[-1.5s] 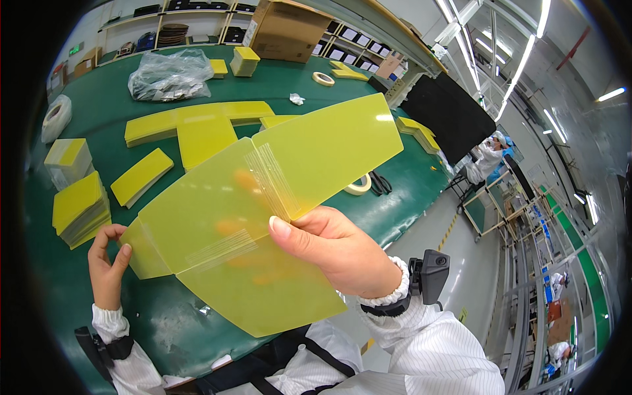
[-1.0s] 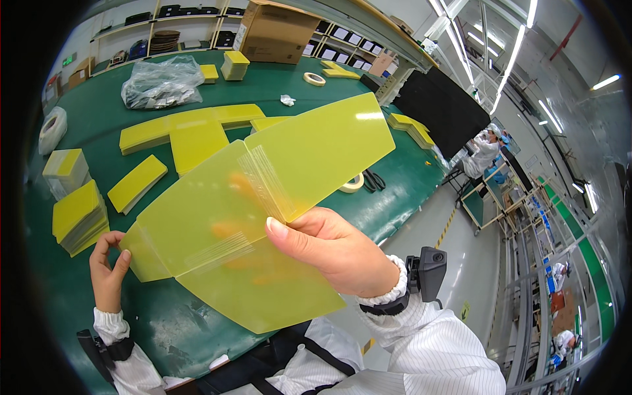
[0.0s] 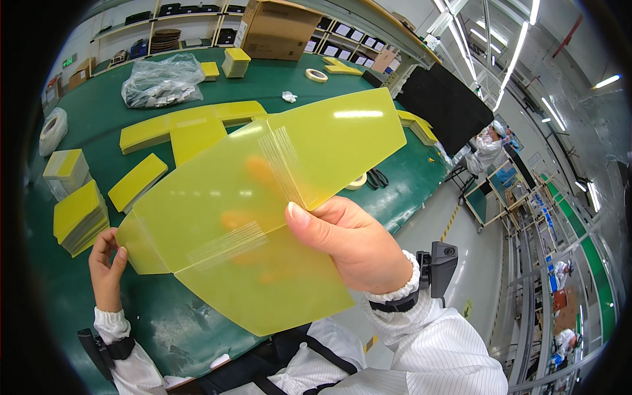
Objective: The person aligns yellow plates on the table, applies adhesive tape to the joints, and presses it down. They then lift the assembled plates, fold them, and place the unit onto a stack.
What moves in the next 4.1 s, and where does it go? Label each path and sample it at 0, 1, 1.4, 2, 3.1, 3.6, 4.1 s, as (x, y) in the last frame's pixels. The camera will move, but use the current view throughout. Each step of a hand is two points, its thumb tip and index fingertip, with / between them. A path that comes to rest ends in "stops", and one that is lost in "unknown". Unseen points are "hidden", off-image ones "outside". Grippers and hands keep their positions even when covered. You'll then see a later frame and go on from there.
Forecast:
T-shaped taped yellow plate assembly: (259, 207) (238, 141) (216, 110) (208, 113) (220, 129) (217, 129) (202, 134)
left hand: (122, 247)/(119, 234) (100, 233)/(109, 225) (120, 228)/(127, 227) (123, 232)/(129, 231) (124, 236)/(131, 234) stops
right hand: (291, 202)/(246, 217) (251, 102)/(215, 133) (244, 57)/(223, 69) (229, 82)/(215, 86) (234, 108)/(238, 118) (230, 121)/(245, 115) (178, 130)/(208, 107)

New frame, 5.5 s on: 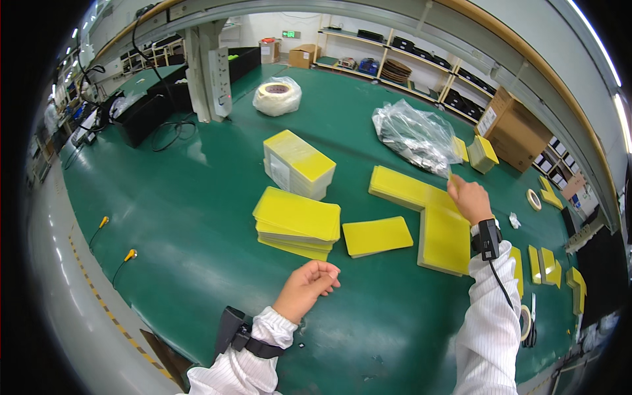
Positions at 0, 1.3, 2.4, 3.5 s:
left hand: (332, 273)/(337, 274) (345, 268)/(347, 267) stops
right hand: (445, 188)/(453, 185) (423, 213)/(462, 201) (427, 217)/(463, 205) (481, 280)/(507, 259)

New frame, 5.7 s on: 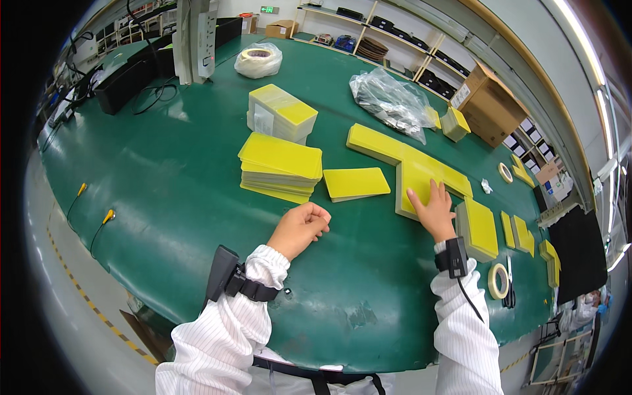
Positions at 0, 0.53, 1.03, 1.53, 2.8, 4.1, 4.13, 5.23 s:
square yellow plate: hidden hidden hidden hidden (423, 179) (409, 317) (405, 313) (398, 313)
narrow rectangular yellow plate: (357, 183) (357, 183) (357, 183) (357, 183) (357, 183) (357, 183) (357, 183) (379, 222)
left hand: (329, 217)/(327, 221) (333, 217)/(332, 219) (332, 217)/(331, 220) (333, 218)/(332, 221) (332, 218)/(330, 220) (352, 241)/(352, 234) (361, 250)/(361, 241) (396, 243)/(408, 226)
right hand: (408, 197)/(432, 181) (405, 188)/(428, 172) (408, 184)/(428, 172) (409, 214)/(418, 183) (429, 206)/(419, 181) (429, 293)/(430, 269) (428, 291)/(427, 268) (420, 283)/(416, 252)

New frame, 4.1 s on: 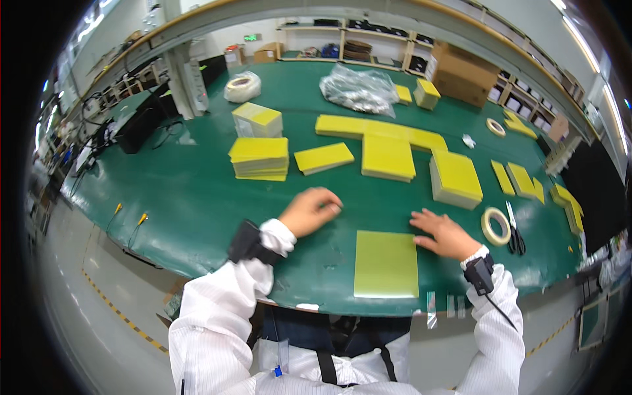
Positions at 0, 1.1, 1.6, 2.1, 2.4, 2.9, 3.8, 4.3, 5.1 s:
narrow rectangular yellow plate: (324, 157) (354, 187) (373, 202) (379, 199) (374, 202) (379, 207) (387, 204) (380, 211) (379, 217)
left hand: (336, 210)/(336, 204) (371, 201)/(378, 183) (407, 247)/(396, 206) (406, 244)/(399, 199) (396, 250)/(391, 206) (392, 254)/(384, 209) (383, 245)/(375, 202) (367, 247)/(359, 197) (364, 245)/(359, 200)
right hand: (416, 244)/(413, 223) (408, 239)/(401, 210) (398, 236)/(391, 203) (403, 225)/(401, 198) (401, 226)/(394, 200) (407, 230)/(399, 203) (410, 224)/(408, 196) (404, 226)/(400, 199) (402, 239)/(400, 203)

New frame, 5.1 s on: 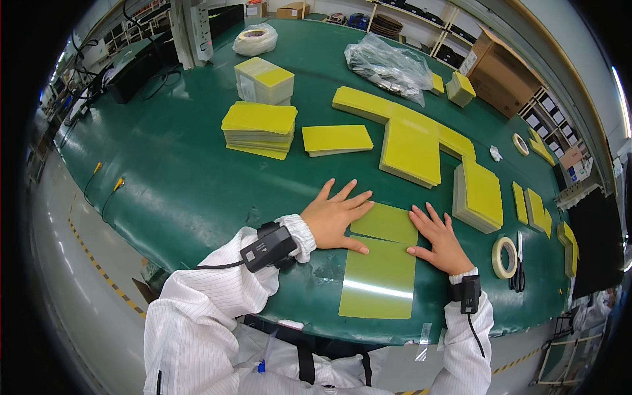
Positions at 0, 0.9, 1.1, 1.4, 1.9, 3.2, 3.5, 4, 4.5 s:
left hand: (363, 255)/(367, 201) (290, 382)/(279, 370) unknown

